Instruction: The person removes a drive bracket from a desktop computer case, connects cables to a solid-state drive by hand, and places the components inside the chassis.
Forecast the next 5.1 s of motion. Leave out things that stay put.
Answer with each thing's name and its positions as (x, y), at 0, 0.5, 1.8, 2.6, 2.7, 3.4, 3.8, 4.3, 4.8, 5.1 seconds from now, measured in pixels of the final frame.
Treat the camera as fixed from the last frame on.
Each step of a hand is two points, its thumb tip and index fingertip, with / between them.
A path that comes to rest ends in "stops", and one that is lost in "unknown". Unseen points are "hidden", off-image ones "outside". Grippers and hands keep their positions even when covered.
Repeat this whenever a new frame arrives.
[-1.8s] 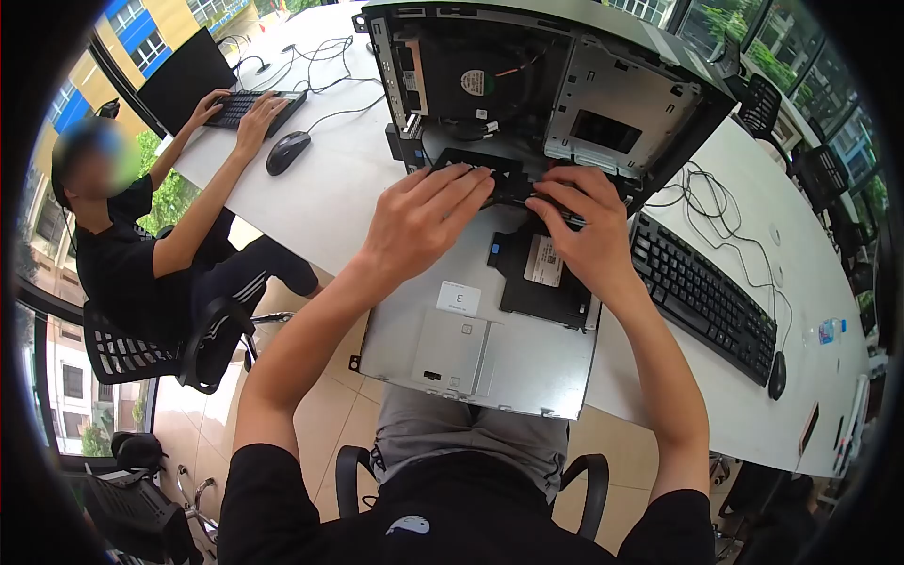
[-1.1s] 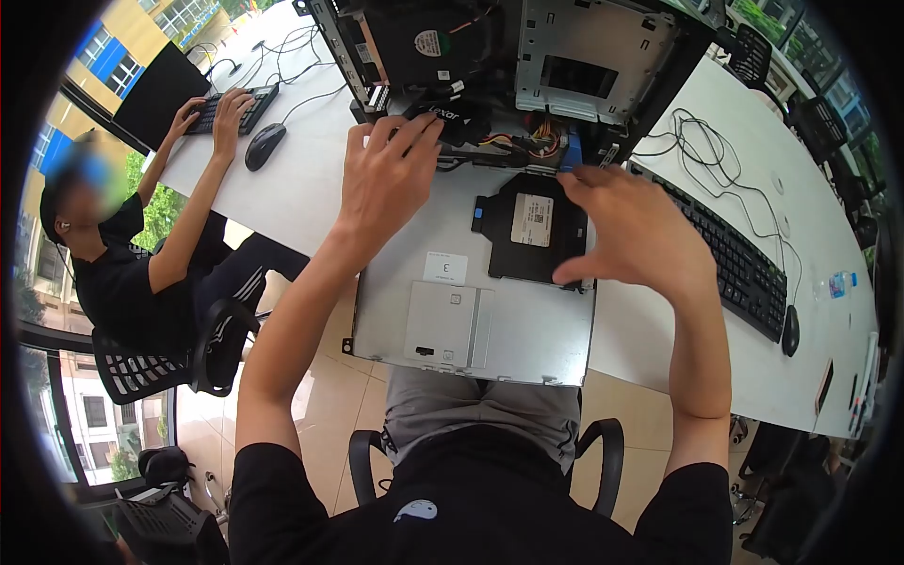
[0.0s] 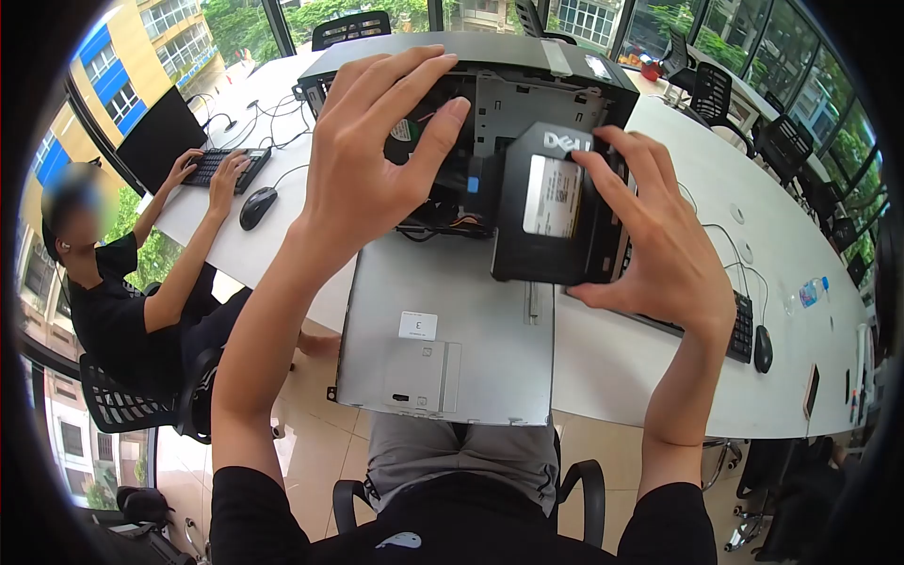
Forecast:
black drive bracket with white label: (557, 205) (535, 156) (510, 144) (514, 138) (516, 138) (527, 141) stops
left hand: (448, 107)/(451, 61) (483, 120)/(473, 49) (466, 161)/(473, 45) (462, 153)/(471, 48) (465, 152)/(470, 49) (473, 148)/(467, 52) (478, 149)/(468, 51) (479, 161)/(482, 50) (482, 161)/(482, 49) (475, 159)/(472, 50)
right hand: (586, 275)/(585, 155) (568, 228)/(559, 112) (539, 200)/(521, 120) (543, 194)/(533, 113) (544, 193)/(534, 114) (638, 125)/(626, 103) (592, 140)/(611, 104) (572, 157)/(579, 128) (571, 176)/(578, 131) (568, 170)/(577, 130)

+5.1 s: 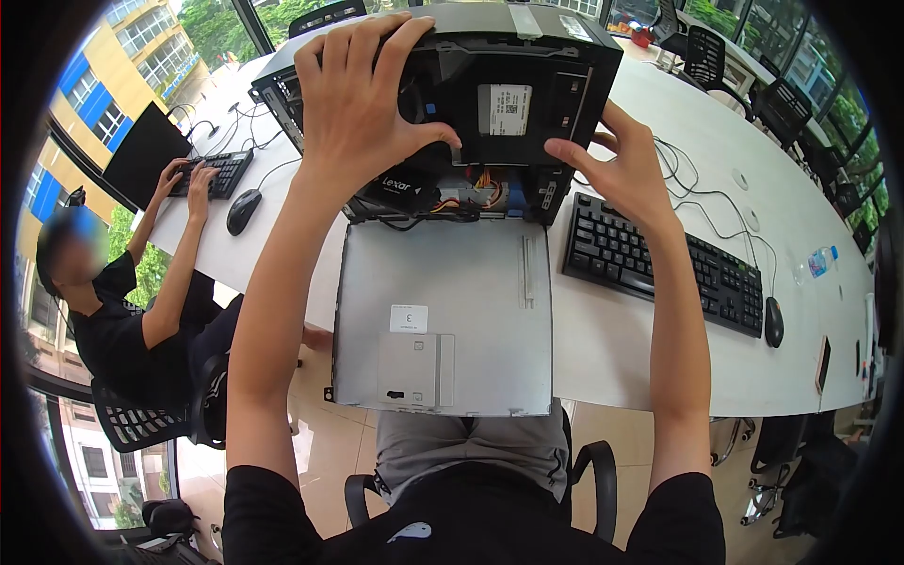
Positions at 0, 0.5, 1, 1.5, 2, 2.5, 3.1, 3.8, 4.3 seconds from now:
left hand: (449, 139)/(426, 22) (454, 132)/(426, 23) (460, 129)/(431, 24) (424, 124)/(404, 49) (392, 341)/(385, 313) (396, 449)/(384, 437) (411, 432)/(397, 414) (436, 398)/(426, 354) (432, 401)/(422, 354)
right hand: (552, 142)/(559, 97) (578, 111)/(572, 94) (587, 101)/(585, 86) (657, 73)/(640, 51) (652, 98)/(637, 54) (655, 99)/(639, 66) (668, 85)/(661, 63) (641, 94)/(637, 67) (633, 100)/(629, 71)

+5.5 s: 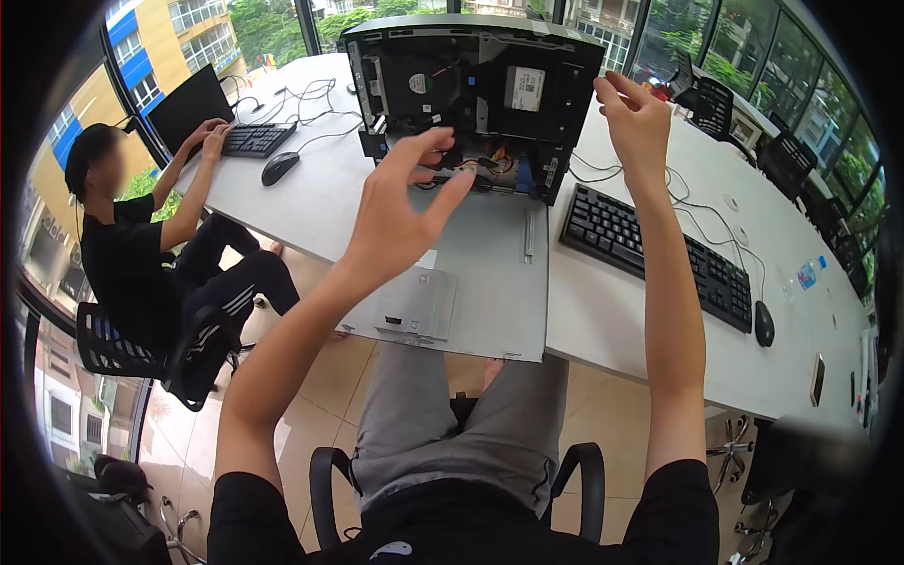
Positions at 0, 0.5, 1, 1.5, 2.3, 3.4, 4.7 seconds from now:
black drive bracket with white label: (524, 92) (524, 92) (522, 92) (517, 91) (481, 117) (500, 231) hidden
left hand: (464, 180)/(448, 133) (507, 93)/(458, 64) (505, 90)/(456, 67) (498, 88)/(454, 68) (448, 103)/(433, 87) (489, 199)/(491, 192) (503, 333)/(509, 324)
right hand: (599, 79)/(605, 74) (580, 89)/(591, 92) (587, 101)/(587, 99) (586, 99)/(586, 96) (645, 64)/(628, 69) (603, 85)/(586, 75) (583, 91)/(574, 84)

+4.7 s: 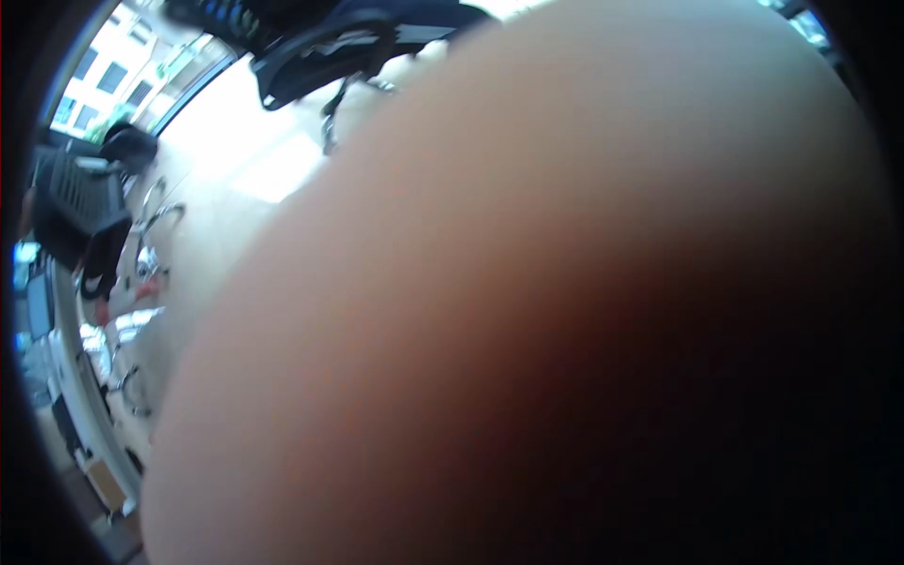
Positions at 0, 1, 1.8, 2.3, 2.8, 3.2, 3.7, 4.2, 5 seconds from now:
black Lexar solid-state drive: hidden (817, 175) (809, 195) (798, 206) (793, 205) (796, 208) (779, 180) (776, 206) (743, 164)
black SATA data cable: (783, 210) (783, 210) (783, 210) (783, 210) (783, 210) (783, 210) (783, 210) (786, 226) (802, 209)
multicolored SATA power cable: (795, 213) (795, 213) (798, 223) (797, 217) (798, 223) (803, 225) (821, 237) (834, 249) hidden
left hand: (730, 371)/(736, 367) (779, 204)/(788, 190) (781, 179)/(801, 191) (767, 199)/(809, 203) (756, 193)/(797, 198) (759, 196)/(800, 197) (739, 169)/(776, 162) (745, 212)/(790, 183) (718, 193)/(753, 151)
right hand: (876, 293)/(874, 274) (880, 284)/(869, 274) (812, 241)/(823, 233) (791, 237)/(804, 229) (794, 237)/(805, 234) (793, 237)/(808, 229) (820, 246)/(829, 245) (796, 243)/(804, 214) (816, 228)/(818, 212)

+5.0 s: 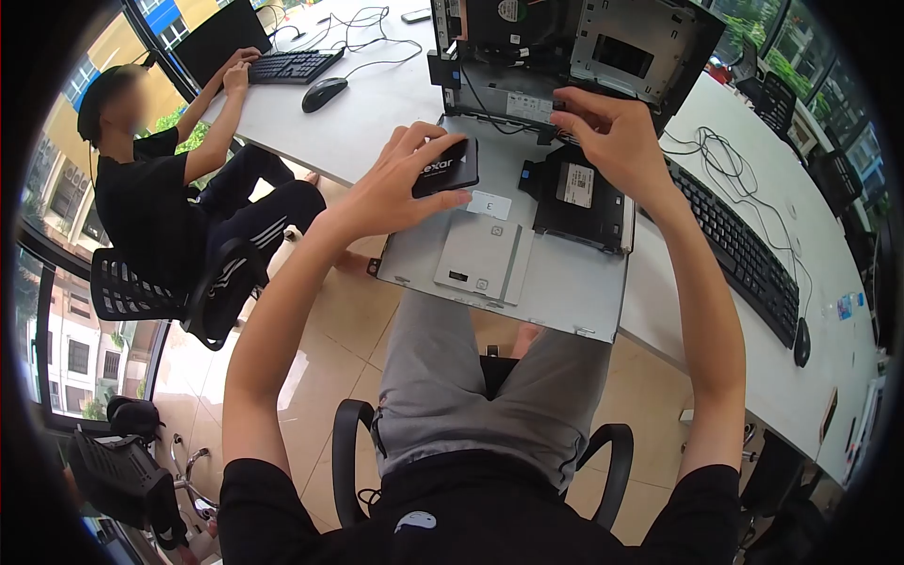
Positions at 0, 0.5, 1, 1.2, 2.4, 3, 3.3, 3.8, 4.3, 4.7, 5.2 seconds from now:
black drive bracket with white label: (575, 194) (575, 194) (575, 194) (575, 194) (584, 198) (683, 130) (655, 50) (625, 41) stops
black Lexar solid-state drive: (444, 167) (473, 166) stops
black SATA data cable: (518, 130) (521, 135) (536, 141) stops
left hand: (457, 201)/(459, 138) (476, 203)/(495, 144) (452, 172)/(454, 133) (451, 170)/(454, 137) (507, 188)/(514, 147) (532, 58)/(536, 16) outside (560, 51)/outside (564, 46)/outside (574, 46)/outside (575, 43)/outside
right hand: (557, 117)/(556, 100) (560, 131)/(564, 113) (606, 104)/(607, 88) (598, 138)/(604, 118) (600, 256)/(611, 160) (687, 212)/(724, 97) (658, 124)/(692, 28) (638, 104)/(654, 21) (631, 105)/(658, 26) (637, 102)/(673, 30) (672, 54)/(688, 48)

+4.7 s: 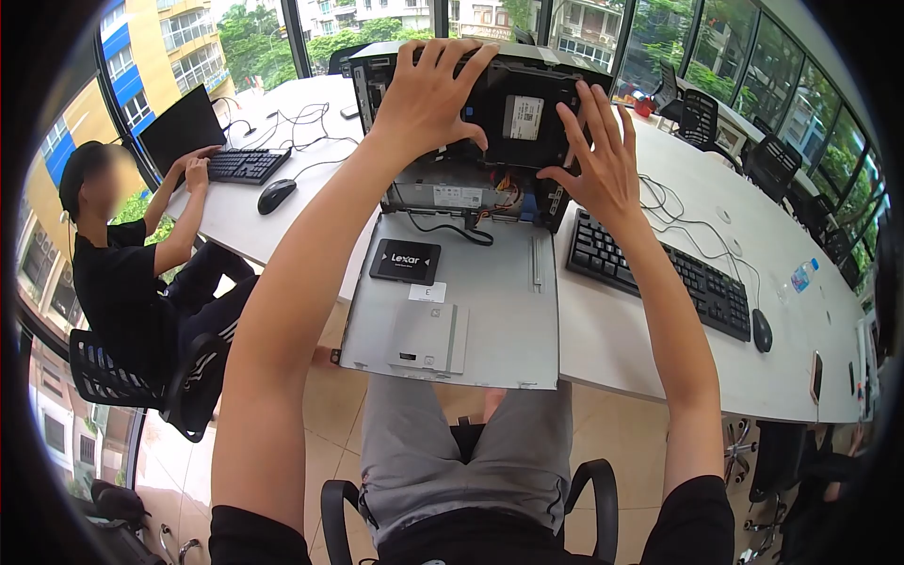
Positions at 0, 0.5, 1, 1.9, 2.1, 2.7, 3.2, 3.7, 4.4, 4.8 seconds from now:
black Lexar solid-state drive: (405, 261) (405, 261) (405, 261) (405, 261) (411, 262) (406, 240) (398, 230) stops
left hand: (481, 136)/(495, 46) (482, 133)/(497, 45) (493, 129)/(495, 47) (456, 189)/(455, 137) (419, 286)/(417, 231) (409, 266)/(405, 214) (407, 249)/(401, 208) (407, 249)/(403, 208) (413, 260)/(405, 215) (412, 256)/(403, 211)
right hand: (542, 173)/(561, 101) (565, 123)/(583, 110) (575, 102)/(576, 95) (616, 89)/(617, 78) (496, 166)/(498, 169) (460, 234)/(459, 222) (450, 224)/(446, 212) (446, 233)/(434, 213) (449, 228)/(439, 210) (448, 224)/(440, 206)

